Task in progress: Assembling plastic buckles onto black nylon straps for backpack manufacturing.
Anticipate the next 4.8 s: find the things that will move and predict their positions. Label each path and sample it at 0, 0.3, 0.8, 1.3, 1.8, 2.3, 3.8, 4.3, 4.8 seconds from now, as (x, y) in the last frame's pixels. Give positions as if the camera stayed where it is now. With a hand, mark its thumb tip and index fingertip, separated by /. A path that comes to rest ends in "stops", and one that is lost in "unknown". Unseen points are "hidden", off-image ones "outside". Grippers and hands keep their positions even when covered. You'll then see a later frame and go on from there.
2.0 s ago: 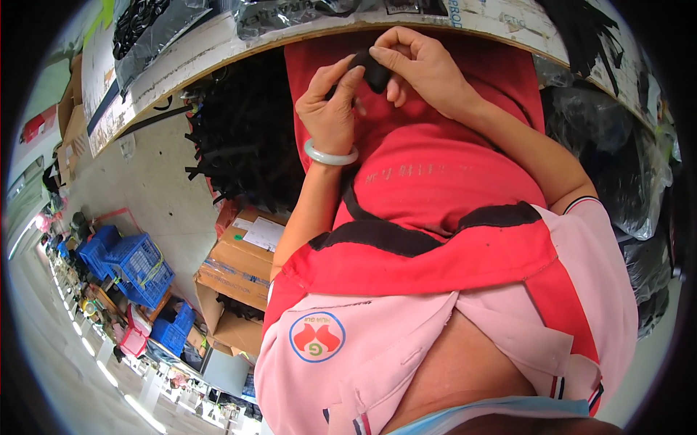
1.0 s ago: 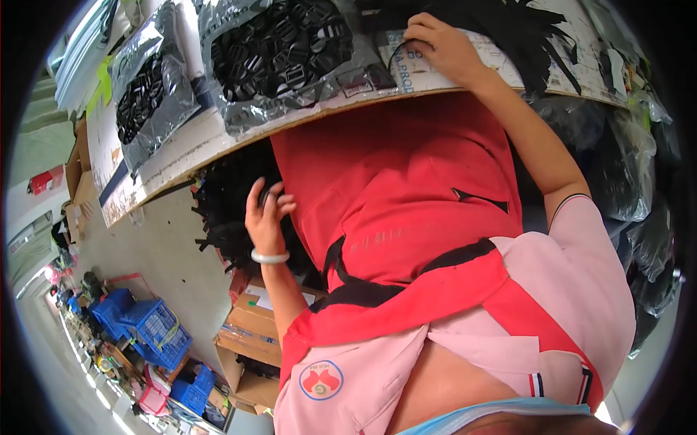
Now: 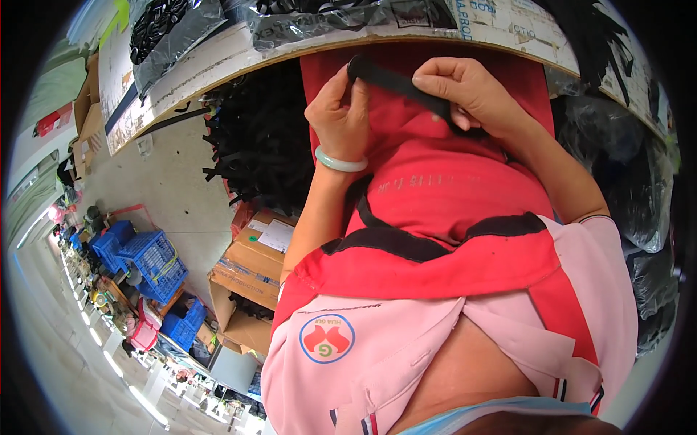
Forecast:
black nylon strap: (412, 91) (429, 111) (434, 98) (422, 95) (398, 86) (343, 127) hidden hidden hidden
black plastic buckle: (356, 67) (366, 70) (352, 70) (375, 75) (381, 66) (308, 133) hidden hidden hidden
handful of black plastic buckles: hidden hidden hidden hidden hidden hidden outside outside (396, 91)
black plastic buckle: hidden hidden hidden hidden hidden hidden hidden (372, 26) (411, 36)
left hand: (362, 77)/(356, 64) (372, 82)/(366, 65) (359, 79)/(354, 67) (373, 77)/(383, 71) (377, 73)/(375, 62) (295, 131)/(300, 120) outside outside (404, 51)/(413, 45)
right hand: (419, 81)/(415, 90) (411, 93)/(405, 94) (400, 74)/(387, 72) (397, 76)/(393, 67) (408, 88)/(428, 94) (396, 48)/(397, 54) (405, 92)/(402, 90) (389, 32)/(380, 14) (429, 37)/(420, 43)

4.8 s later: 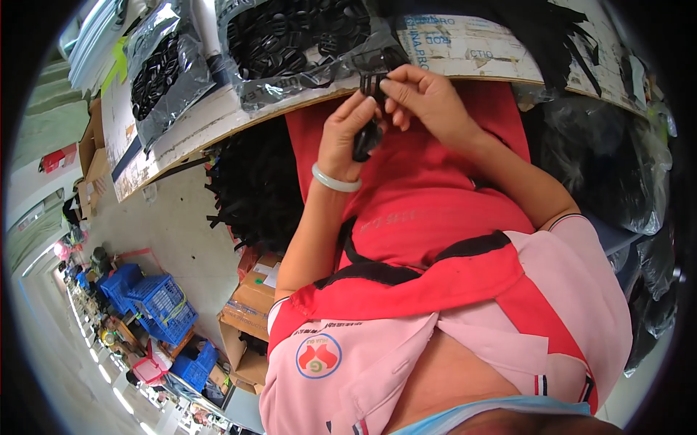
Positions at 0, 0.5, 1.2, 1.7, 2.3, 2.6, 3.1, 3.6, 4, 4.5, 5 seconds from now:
handful of black plastic buckles: (366, 139) (365, 153) (371, 155) (366, 155) (376, 145) (373, 146) (370, 145) (368, 153) (361, 145) (366, 153) (363, 153)
black plastic buckle: (372, 86) (375, 115) (367, 110) (368, 107) (366, 102) (365, 104) (368, 107) (375, 108) (369, 101) (371, 113) (368, 115)
black nylon strap: hidden hidden (415, 136) (403, 129) (398, 122) (397, 122) (394, 122) (391, 125) (381, 101) (384, 124) (382, 128)
left hand: (369, 101)/(377, 93) (364, 116)/(376, 125) (373, 118)/(382, 125) (364, 118)/(379, 116) (375, 116)/(370, 111) (370, 117)/(364, 110) (368, 118)/(362, 110) (370, 123)/(368, 119) (362, 110)/(367, 105) (367, 120)/(363, 109) (361, 121)/(358, 111)
right hand: (387, 85)/(382, 91) (408, 31)/(398, 24) (384, 108)/(383, 112) (390, 115)/(396, 124) (390, 103)/(392, 117) (388, 107)/(388, 116) (382, 101)/(383, 108) (380, 103)/(377, 107) (429, 125)/(413, 113) (379, 113)/(390, 120) (375, 119)/(387, 125)

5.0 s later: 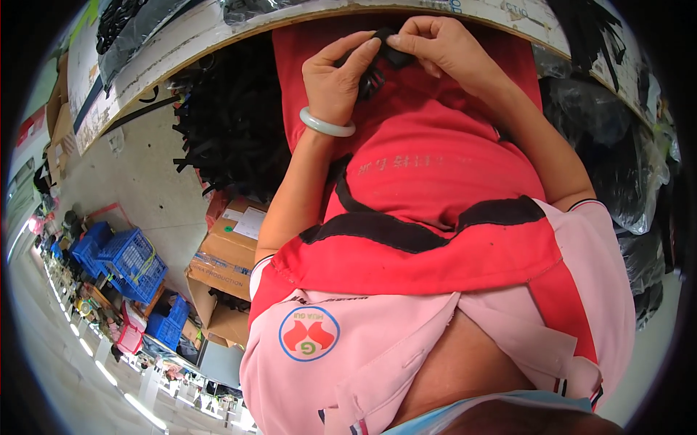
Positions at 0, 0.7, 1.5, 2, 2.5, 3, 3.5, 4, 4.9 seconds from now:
handful of black plastic buckles: (370, 80) (220, 181) (341, 96) (379, 82) (379, 80) (375, 76) (379, 73) (370, 74) (361, 50)
black plastic buckle: (382, 38) (212, 142) hidden hidden hidden hidden hidden hidden hidden
black nylon strap: (397, 55) (278, 105) hidden hidden hidden hidden hidden hidden hidden
black plastic buckle: hidden hidden (370, 57) (396, 53) (392, 51) (386, 47) (392, 45) (376, 40) (382, 22)
pile of black nylon straps: (584, 30) (584, 30) (584, 30) hidden outside outside outside hidden outside
left hand: (373, 44)/(370, 33) (206, 155)/(203, 148) (338, 55)/(359, 65) (387, 51)/(394, 64) (377, 43)/(393, 58) (373, 41)/(390, 50) (378, 38)/(398, 46) (365, 34)/(380, 38) (384, 37)/(380, 23)
right hand: (390, 44)/(403, 54) (383, 32)/(384, 40) (381, 45)/(380, 59) unknown

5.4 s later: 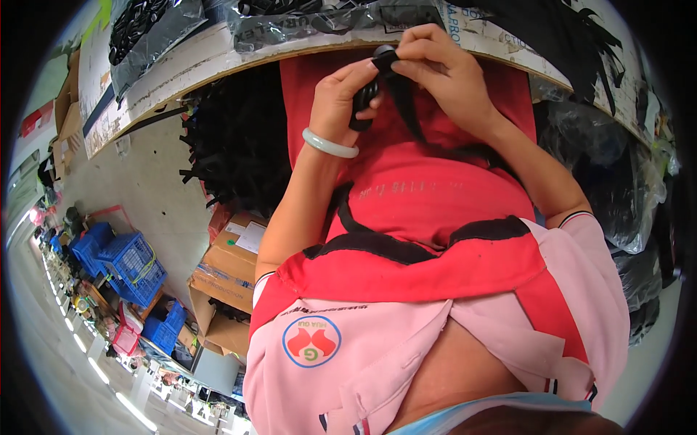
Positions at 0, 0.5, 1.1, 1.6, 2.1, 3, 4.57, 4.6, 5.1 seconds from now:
handful of black plastic buckles: (363, 107) (365, 110) (305, 160) (328, 144) (333, 142) (379, 117) (358, 85) (358, 85) (350, 102)
black plastic buckle: (384, 55) (384, 63) (332, 114) hidden hidden hidden hidden hidden hidden
black nylon strap: (418, 133) (397, 84) (355, 106) hidden hidden hidden hidden hidden hidden
black plastic buckle: hidden hidden hidden hidden (357, 92) (393, 67) (387, 60) (390, 61) (386, 84)
black nylon strap: hidden hidden hidden hidden hidden (446, 131) (407, 82) (408, 82) (398, 106)
left hand: (375, 70)/(384, 65) (379, 72)/(375, 63) (317, 120)/(320, 108) (320, 115)/(327, 104) (334, 98)/(362, 115) (393, 81)/(402, 80) (387, 67)/(386, 64) (387, 67)/(386, 63) (384, 95)/(384, 82)
right hand: (398, 65)/(398, 55) (404, 88)/(423, 96) (350, 59)/(351, 72) (332, 128)/(337, 133) (376, 92)/(368, 82) (417, 79)/(412, 92) (417, 69)/(411, 64) (415, 69)/(410, 62) (402, 88)/(397, 93)

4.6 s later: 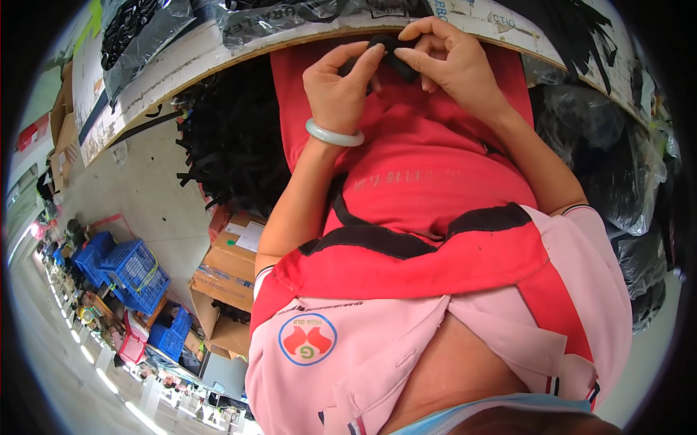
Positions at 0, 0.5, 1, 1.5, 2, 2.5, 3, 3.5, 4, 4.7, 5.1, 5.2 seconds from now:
handful of black plastic buckles: (351, 70) (343, 87) (302, 149) (259, 180) (215, 202) (317, 83) (315, 76) (334, 82) (374, 72) (370, 78) (351, 67) (351, 68)
black plastic buckle: (381, 45) (379, 68) (331, 112) (279, 152) hidden hidden hidden hidden hidden hidden hidden hidden
black nylon strap: (401, 64) (392, 89) (340, 124) (284, 166) hidden hidden hidden hidden hidden hidden hidden hidden
black plastic buckle: hidden hidden hidden hidden hidden hidden hidden (345, 56) (389, 43) (377, 39) stops
black nylon strap: hidden hidden hidden hidden hidden hidden hidden hidden hidden (450, 102) (432, 104) (431, 103)
left hand: (379, 50)/(378, 48) (377, 78)/(377, 66) (323, 118)/(326, 109) (273, 158)/(271, 149) (213, 183)/(204, 173) (299, 55)/(302, 48) (290, 56)/(295, 45) (327, 54)/(342, 54) (380, 41)/(386, 39) (384, 47)/(382, 39) (378, 54)/(371, 35) (377, 55)/(369, 32)
right hand: (407, 51)/(402, 45) (395, 71)/(390, 77) (343, 75)/(345, 83) (290, 145)/(299, 147) (301, 104)/(301, 101) (320, 103)/(327, 103) (323, 94)/(326, 87) (363, 56)/(355, 63) (402, 48)/(404, 59) (412, 33)/(414, 43) (403, 37)/(401, 49) (402, 35)/(400, 48)

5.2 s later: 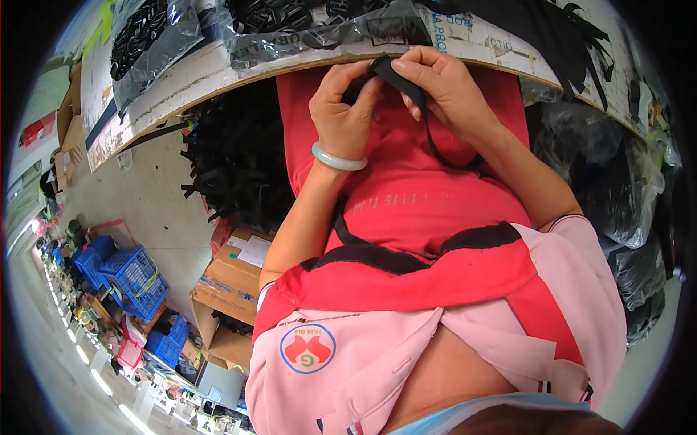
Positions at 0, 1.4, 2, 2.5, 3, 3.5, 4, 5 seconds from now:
handful of black plastic buckles: (352, 96) (359, 122) (244, 169) (342, 125) (336, 115) (330, 111) (340, 124) (306, 134)
black plastic buckle: (379, 65) (383, 95) hidden hidden hidden hidden hidden hidden
black nylon strap: (427, 130) (388, 113) hidden hidden hidden hidden hidden hidden
black plastic buckle: hidden hidden hidden (351, 82) (352, 79) (350, 74) (356, 85) (334, 107)
black nylon strap: hidden hidden hidden (416, 110) (409, 106) (399, 101) (385, 103) (344, 125)
left hand: (377, 83)/(370, 60) (372, 95)/(375, 86) (236, 163)/(234, 145) (342, 91)/(355, 88) (358, 98)/(352, 83) (349, 92)/(344, 77) (347, 91)/(357, 89) (334, 114)/(333, 105)
right hand: (400, 65)/(398, 77) (394, 85)/(399, 100) (462, 5)/outside (395, 84)/(394, 90) (381, 80)/(381, 94) (377, 73)/(372, 84) (370, 83)/(364, 83) (348, 93)/(349, 102)

